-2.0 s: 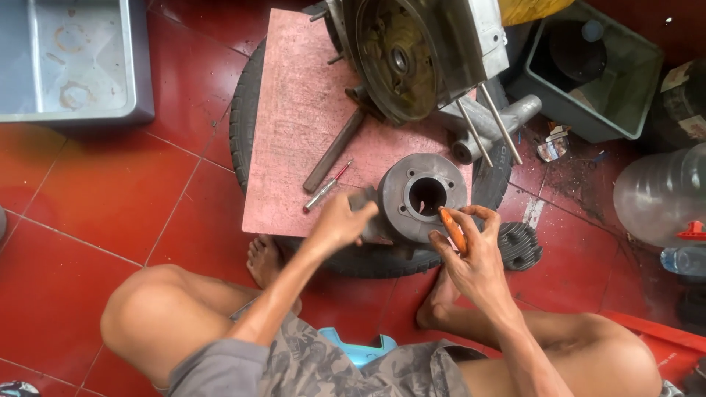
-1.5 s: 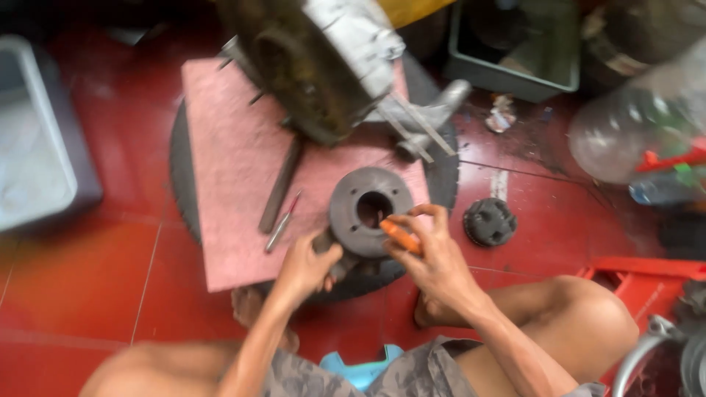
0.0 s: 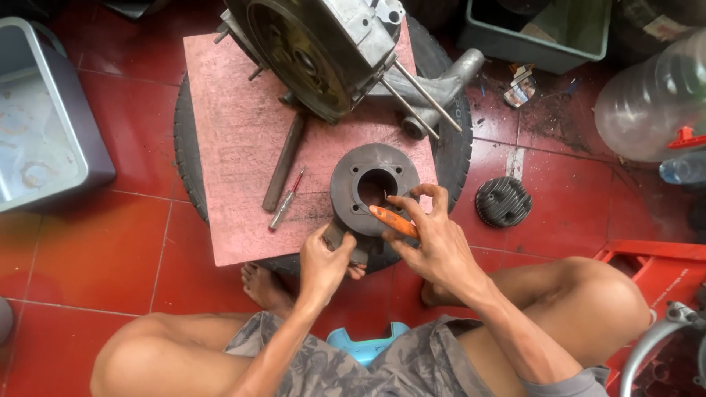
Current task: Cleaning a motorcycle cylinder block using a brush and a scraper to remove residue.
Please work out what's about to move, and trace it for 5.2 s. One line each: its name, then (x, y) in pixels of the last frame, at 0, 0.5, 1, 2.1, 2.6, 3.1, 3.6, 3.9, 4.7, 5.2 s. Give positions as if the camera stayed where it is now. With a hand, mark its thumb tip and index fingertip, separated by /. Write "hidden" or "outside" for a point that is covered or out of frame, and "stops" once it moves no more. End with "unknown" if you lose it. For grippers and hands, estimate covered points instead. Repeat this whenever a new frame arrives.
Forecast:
orange-handled paintbrush: (399, 225) (391, 269) (379, 265) (377, 273) (351, 263) (342, 252) (349, 257) (365, 273) (391, 273) (379, 268)
dark flat scraper piece: (346, 243) (353, 246) (361, 244) (358, 247) (346, 228) (335, 224) (339, 231) (353, 246) (374, 252) (368, 246)
left hand: (350, 236)/(355, 243) (342, 229)/(349, 254) (354, 235)/(363, 255) (355, 230)/(360, 254) (339, 211)/(342, 226) (337, 204)/(333, 216) (339, 213)/(335, 225) (341, 232)/(345, 252) (361, 237)/(373, 266) (356, 234)/(366, 256)
right hand: (387, 240)/(390, 203) (391, 255)/(377, 240) (388, 252)/(375, 235) (377, 260)/(376, 239) (365, 247)/(360, 230) (360, 246)/(352, 221) (362, 246)/(357, 226) (382, 259)/(368, 240) (404, 265)/(392, 242) (399, 259)/(385, 236)

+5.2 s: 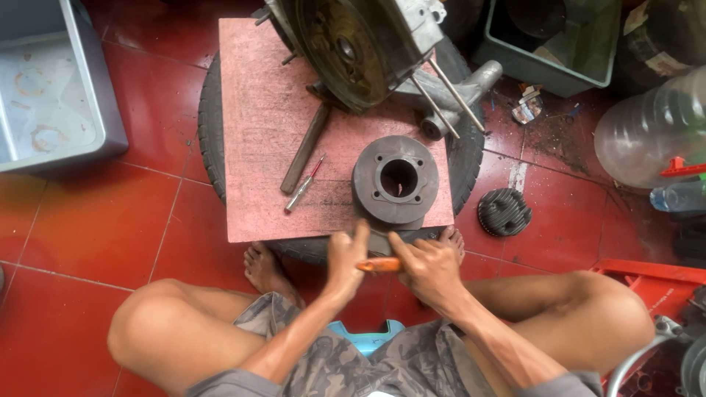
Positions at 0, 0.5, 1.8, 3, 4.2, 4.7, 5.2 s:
orange-handled paintbrush: (386, 265) (375, 260) (368, 266) (373, 286) (435, 275) (464, 256) (396, 261)
dark flat scraper piece: (377, 243) (368, 236) (365, 240) (317, 180) stops
left hand: (367, 228)/(373, 252) (356, 220)/(358, 243) (362, 220)/(354, 242) (315, 189)/(298, 174) (309, 203)/(310, 193) (327, 204)/(324, 195) (306, 184)/(305, 169)
right hand: (406, 259)/(396, 234) (396, 253)/(384, 228) (391, 263)/(383, 234) (358, 264)/(346, 237) (428, 261)/(445, 254) (467, 230)/(463, 217) (395, 243)/(381, 239)

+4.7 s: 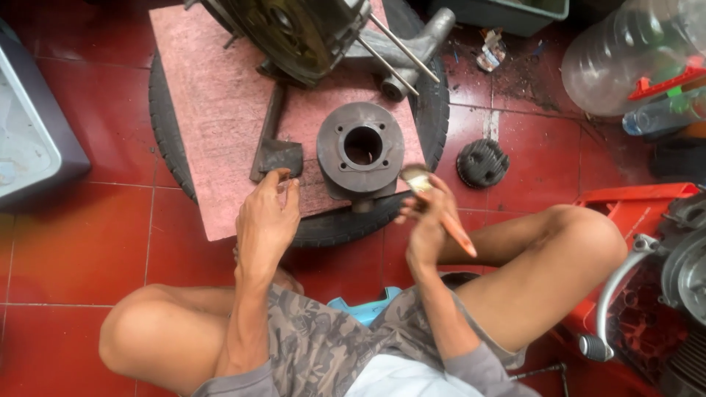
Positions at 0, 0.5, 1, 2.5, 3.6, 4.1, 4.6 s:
orange-handled paintbrush: (441, 213) (374, 231) (335, 209) (342, 243) (397, 249) (346, 230) (453, 229)
left hand: (291, 186)/(288, 178) (262, 169)/(259, 154) (240, 176)/(233, 158) (249, 174)/(243, 158) (270, 175)/(265, 162) (271, 177)/(269, 166) (281, 182)/(270, 162)
right hand: (439, 187)/(434, 175) (370, 213)/(356, 212) (319, 197)/(312, 195) (334, 227)/(329, 225) (387, 234)/(382, 229) (340, 221)/(328, 221) (449, 219)/(444, 214)

